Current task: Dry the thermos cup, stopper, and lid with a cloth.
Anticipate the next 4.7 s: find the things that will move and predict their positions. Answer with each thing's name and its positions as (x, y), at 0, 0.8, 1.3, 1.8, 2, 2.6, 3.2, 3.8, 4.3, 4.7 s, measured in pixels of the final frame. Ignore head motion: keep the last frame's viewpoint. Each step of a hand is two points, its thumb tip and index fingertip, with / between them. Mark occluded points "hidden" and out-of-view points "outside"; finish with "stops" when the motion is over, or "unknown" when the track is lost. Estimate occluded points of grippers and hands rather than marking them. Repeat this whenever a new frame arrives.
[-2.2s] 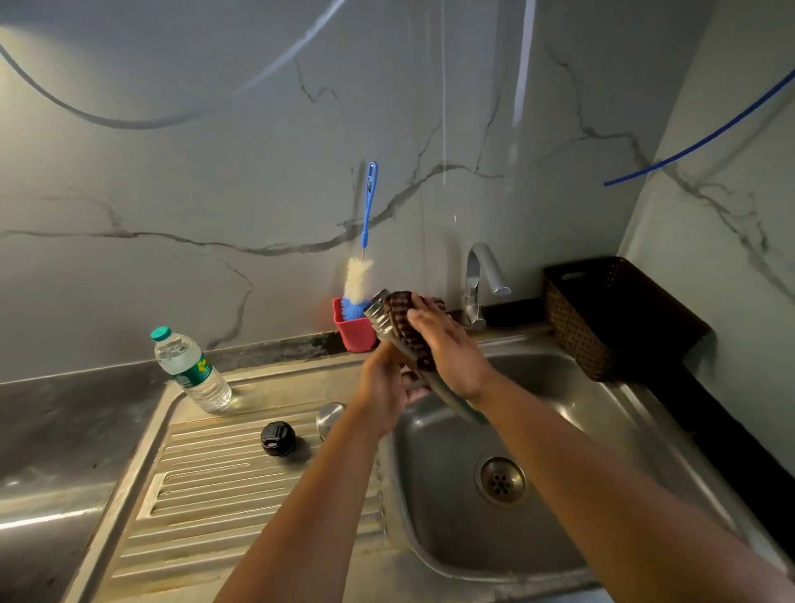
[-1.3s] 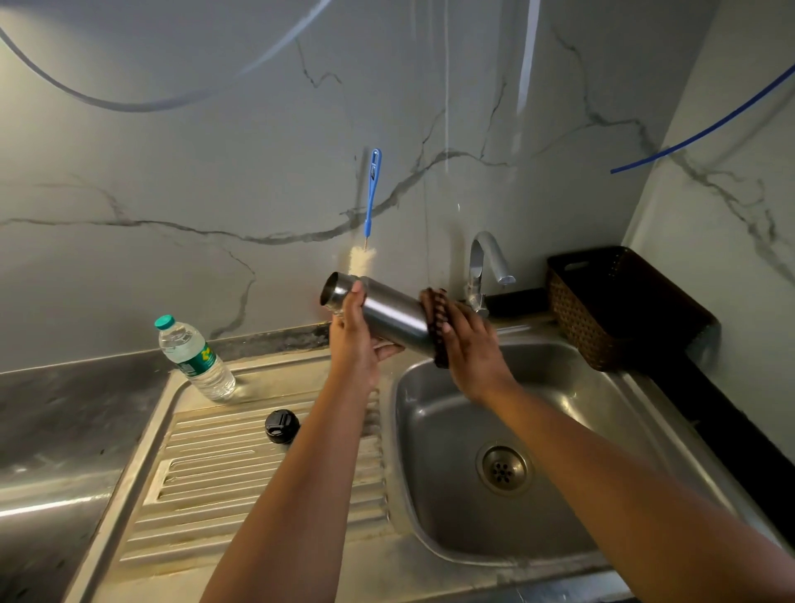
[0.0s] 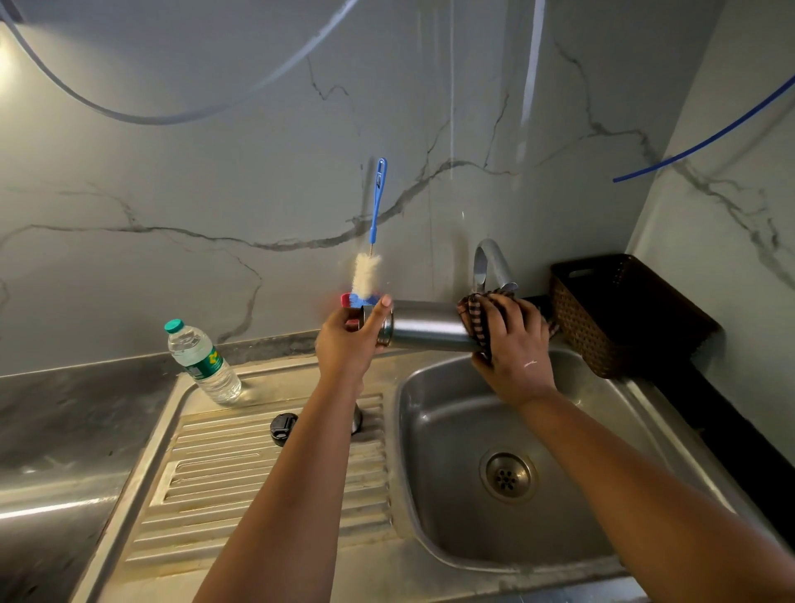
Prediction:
stainless steel thermos: (429, 326) (426, 325) (418, 314) (417, 308) (416, 317) (420, 314) (409, 318) stops
brown checkered cloth: (478, 323) (454, 326) (455, 312) (444, 300) (457, 314) (458, 311) (445, 308) (439, 300) (451, 312) (445, 304)
left hand: (387, 297)/(372, 307) (415, 323)/(387, 301) (408, 309)/(377, 288) (411, 311)/(382, 288) (400, 321)/(377, 295) (389, 296)/(367, 300) (406, 317)/(376, 297) (410, 308)/(381, 287) (406, 309)/(383, 284) (399, 305)/(374, 279)
right hand: (476, 362)/(484, 305) (448, 362)/(445, 298) (449, 360)/(446, 286) (436, 349)/(435, 280) (444, 367)/(441, 301) (441, 345)/(455, 284) (452, 293)/(439, 291) (440, 277)/(428, 290) (449, 278)/(432, 304) (424, 330)/(424, 304)

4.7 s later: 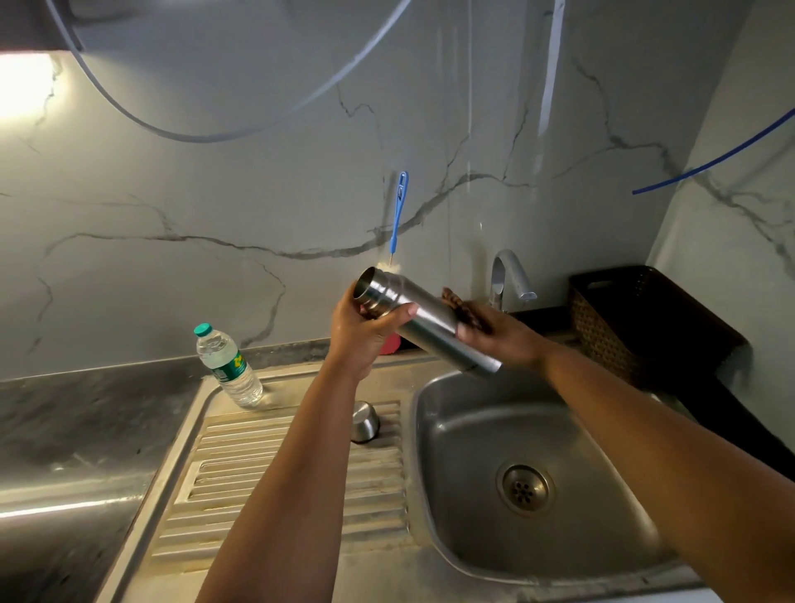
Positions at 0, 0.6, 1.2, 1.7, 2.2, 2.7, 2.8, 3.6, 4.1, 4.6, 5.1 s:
stainless steel thermos: (431, 322) (431, 310) (431, 332) (434, 329) (444, 324) (437, 312) (431, 314) (398, 320) (416, 349) stops
brown checkered cloth: (465, 312) (470, 312) (462, 322) (471, 328) (506, 355) (468, 369) (469, 361) (476, 309) (443, 300) (489, 336) (465, 315)
left hand: (420, 312)/(396, 287) (402, 288)/(379, 294) (418, 329)/(393, 308) (427, 320)/(395, 289) (423, 304)/(403, 275) (413, 290)/(389, 293) (411, 294)/(381, 299) (366, 307)/(363, 325) (393, 350)/(424, 362) (386, 351)/(409, 358) (387, 346)/(405, 358)
right hand: (444, 336)/(443, 312) (462, 342)/(475, 285) (453, 294)/(446, 313) (449, 303)/(451, 324) (476, 321)/(475, 341) (498, 318)/(468, 325) (499, 322)/(468, 322) (481, 291)/(474, 280) (441, 316)/(444, 280) (495, 326)/(492, 302) (471, 329)/(472, 292)

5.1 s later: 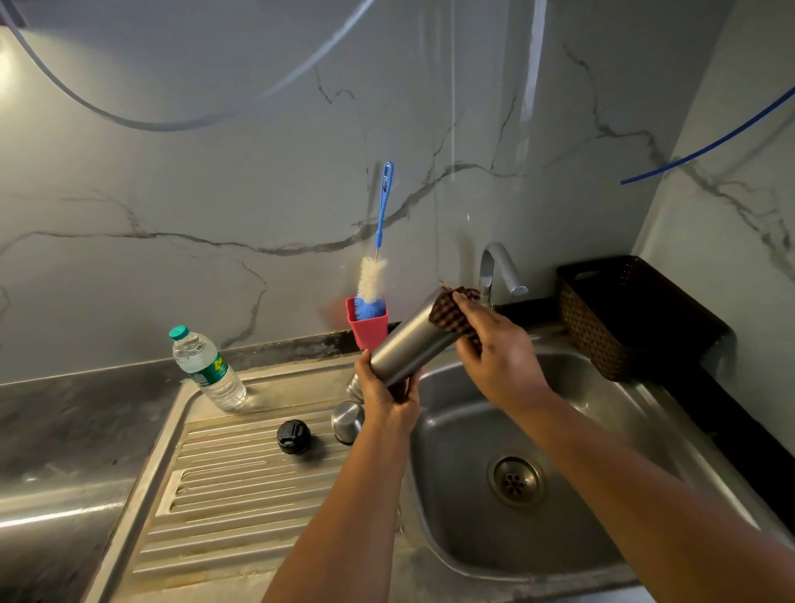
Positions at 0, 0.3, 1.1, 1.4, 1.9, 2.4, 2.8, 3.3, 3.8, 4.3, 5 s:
stainless steel thermos: (407, 348) (404, 349) (429, 329) (428, 344) (295, 398) (158, 454) (137, 431) (191, 396) (206, 400) (203, 407) (201, 415)
brown checkered cloth: (456, 312) (463, 310) (477, 370) (471, 381) (389, 377) (333, 403) (333, 401) (337, 397) (349, 393) (349, 393) (378, 392)
left hand: (376, 345)/(395, 356) (372, 340)/(384, 358) (402, 322)/(379, 320) (419, 342)/(384, 318) (323, 369)/(283, 350) (224, 449)/(203, 392) (206, 443)/(230, 411) (247, 430)/(251, 412) (214, 444)/(238, 430) (231, 446)/(249, 424) (311, 446)/(292, 408)
right hand: (463, 327)/(463, 288) (471, 316)/(468, 285) (516, 322)/(477, 337) (497, 347)/(475, 368) (390, 355)/(385, 355) (328, 383)/(327, 380) (327, 381)/(327, 377) (334, 375)/(334, 372) (349, 373)/(347, 368) (349, 374)/(345, 370) (379, 372)/(375, 371)

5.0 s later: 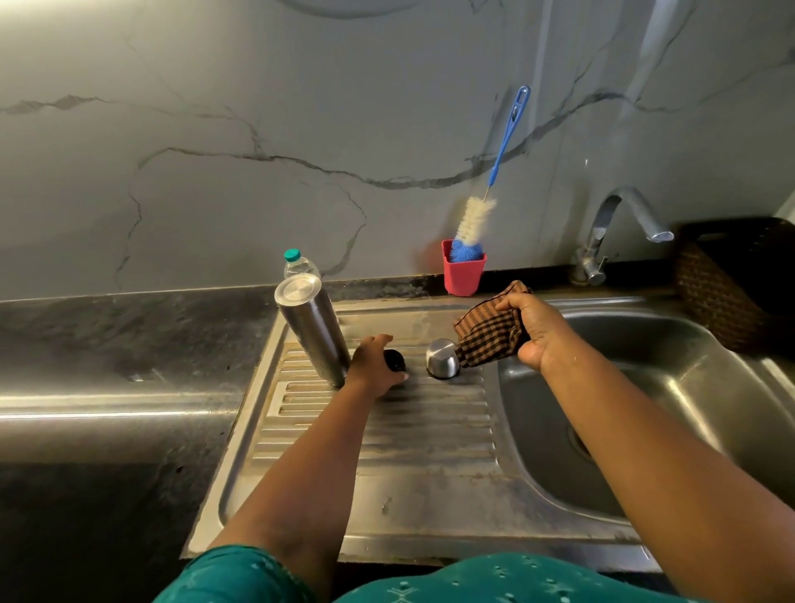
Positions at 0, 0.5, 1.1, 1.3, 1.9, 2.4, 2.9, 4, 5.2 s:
brown checkered cloth: (491, 328) (521, 303) (537, 313) (579, 322) (607, 338) (602, 324) (607, 318) (579, 304) (600, 298)
black thermos stopper: (393, 363) (444, 345) (513, 328) (551, 317) (582, 321) (572, 300) (535, 304) (554, 310) (547, 306)
left hand: (408, 375)/(388, 340) (446, 337)/(442, 335) (536, 329)/(529, 318) (579, 324)/(559, 309) (594, 324)/(573, 306) (581, 319)/(560, 282) (547, 309)/(524, 295) (562, 318)/(556, 299) (556, 306)/(541, 303)
right hand: (494, 309)/(489, 308) (526, 292)/(527, 282) (534, 317)/(532, 302) (567, 287)/(561, 302) (609, 297)/(586, 309) (609, 282)/(576, 293) (616, 283)/(600, 290) (589, 303)/(575, 284) (593, 286)/(595, 285)

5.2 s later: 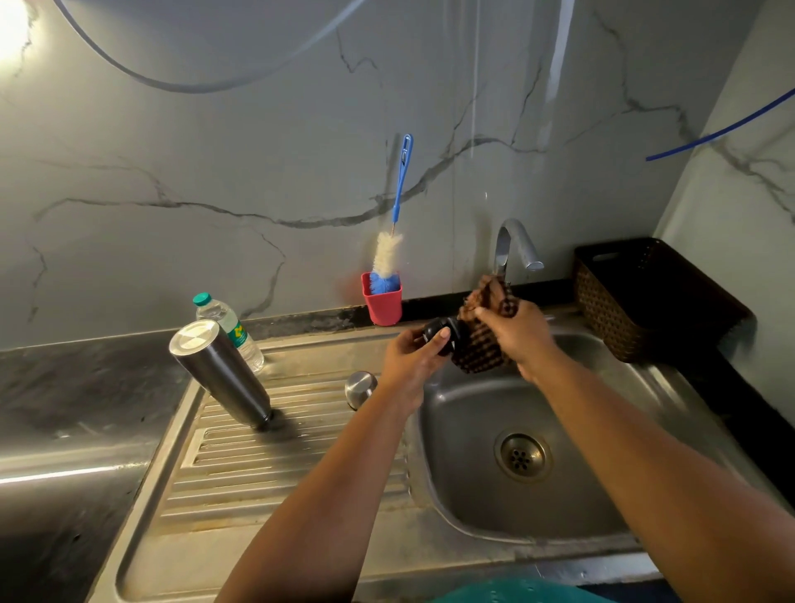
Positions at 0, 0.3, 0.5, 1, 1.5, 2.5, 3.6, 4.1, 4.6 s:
brown checkered cloth: (484, 326) (468, 337) (469, 319) (469, 334) (498, 367) (450, 311) (476, 362) (458, 330) (454, 345)
black thermos stopper: (441, 336) (440, 326) (442, 327) (441, 326) (423, 323) (437, 324) (448, 333) (430, 331) (424, 326)
left hand: (447, 335)/(438, 332) (443, 323)/(438, 321) (452, 322)/(442, 322) (453, 321)/(441, 323) (432, 315)/(417, 315) (452, 338)/(443, 318) (454, 349)/(442, 320) (422, 314)/(434, 330) (441, 323)/(426, 328)
right hand: (475, 315)/(481, 313) (477, 327)/(481, 324) (468, 307)/(478, 305) (475, 317)/(476, 314) (493, 345)/(497, 341) (446, 301)/(452, 307) (461, 306)/(461, 329) (452, 349)/(453, 310) (459, 334)/(460, 326)

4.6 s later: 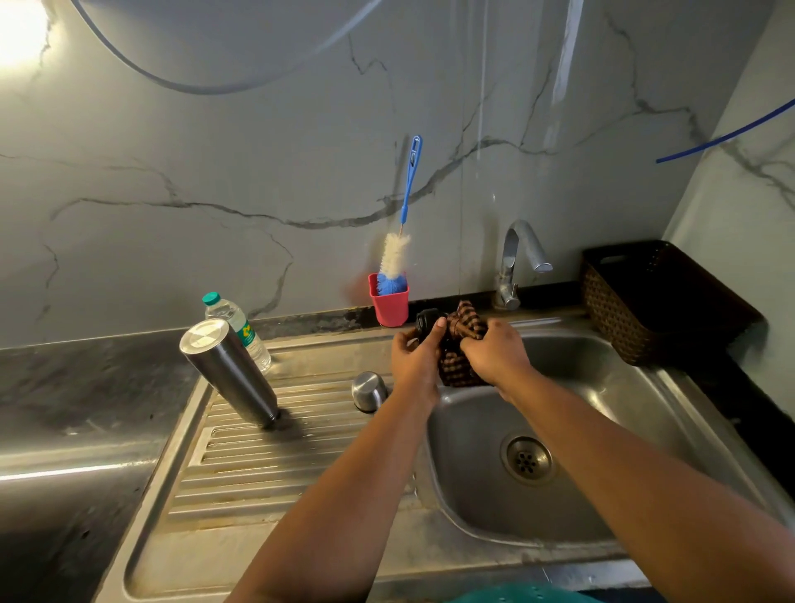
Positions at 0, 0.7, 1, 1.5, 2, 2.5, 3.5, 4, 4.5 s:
brown checkered cloth: (462, 346) (482, 358) (464, 375) (400, 376) (408, 355) (419, 356) (475, 342) (441, 350) (442, 333)
black thermos stopper: (431, 327) (439, 338) (404, 359) (310, 399) stops
steel thermos lid: (369, 390) (369, 390) (369, 390) (369, 390) (369, 390) (369, 390) (415, 373) (426, 367) (437, 356)
left hand: (449, 324)/(434, 329) (445, 331)/(429, 340) (407, 354)/(397, 371) (322, 410)/(300, 391) (325, 407)/(306, 388) (371, 391)/(351, 353) (425, 365)/(420, 367) (444, 348)/(446, 351) (448, 344)/(448, 345)
right hand: (466, 335)/(468, 327) (484, 346)/(488, 342) (458, 367)/(463, 361) (400, 366)/(405, 361) (407, 346)/(412, 339) (420, 352)/(423, 340) (471, 339)/(479, 321) (429, 352)/(434, 333) (454, 323)/(447, 324)

